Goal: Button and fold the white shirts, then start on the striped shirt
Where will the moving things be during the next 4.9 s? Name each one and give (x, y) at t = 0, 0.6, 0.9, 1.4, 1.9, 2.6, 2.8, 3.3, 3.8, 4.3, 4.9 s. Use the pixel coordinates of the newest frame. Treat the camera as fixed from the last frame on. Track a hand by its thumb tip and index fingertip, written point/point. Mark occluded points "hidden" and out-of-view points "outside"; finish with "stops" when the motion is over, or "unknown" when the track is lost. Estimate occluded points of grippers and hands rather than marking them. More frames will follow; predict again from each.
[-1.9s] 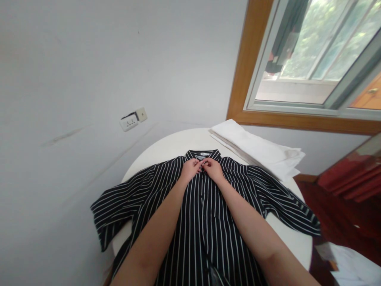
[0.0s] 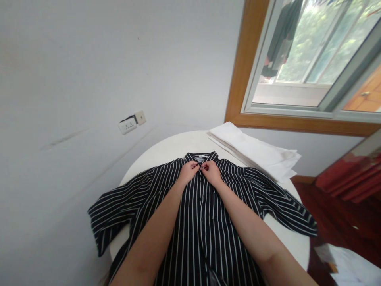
left hand: (199, 166)/(199, 165) (198, 167)/(198, 166) (197, 166)/(197, 164) (196, 167)/(198, 165) (197, 166)/(199, 165) (186, 163)/(186, 158) (183, 163)/(183, 159) (184, 164)/(181, 158) (186, 167)/(184, 162) stops
right hand: (203, 169)/(201, 167) (202, 168)/(201, 168) (201, 168)/(199, 167) (202, 166)/(200, 167) (202, 165)/(201, 168) (213, 160)/(212, 160) (212, 165)/(214, 162) (210, 165)/(214, 159) (215, 169)/(217, 162) (211, 168)/(216, 160) (224, 171)/(229, 164)

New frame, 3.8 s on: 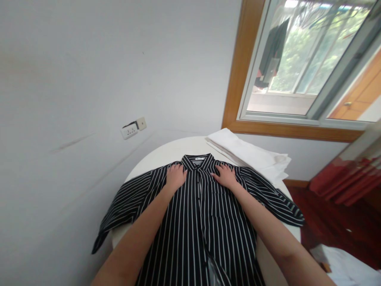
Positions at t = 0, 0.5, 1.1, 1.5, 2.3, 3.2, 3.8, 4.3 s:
left hand: (186, 170)/(184, 166) (187, 169)/(183, 164) (186, 171)/(183, 165) (191, 167)/(189, 161) (192, 170)/(193, 170) (197, 179)/(196, 178) stops
right hand: (213, 173)/(216, 166) (210, 171)/(214, 164) (222, 175)/(227, 167) (206, 168)/(208, 161) (204, 173)/(202, 172) (202, 177)/(201, 178) (203, 177)/(199, 176) (202, 176)/(199, 174)

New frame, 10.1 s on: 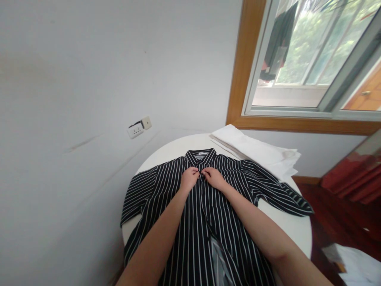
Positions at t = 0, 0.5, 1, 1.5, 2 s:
right hand: (204, 173)/(201, 175) (201, 170)/(201, 172) (202, 169)/(202, 172) (201, 170)/(202, 175) (217, 166)/(218, 164)

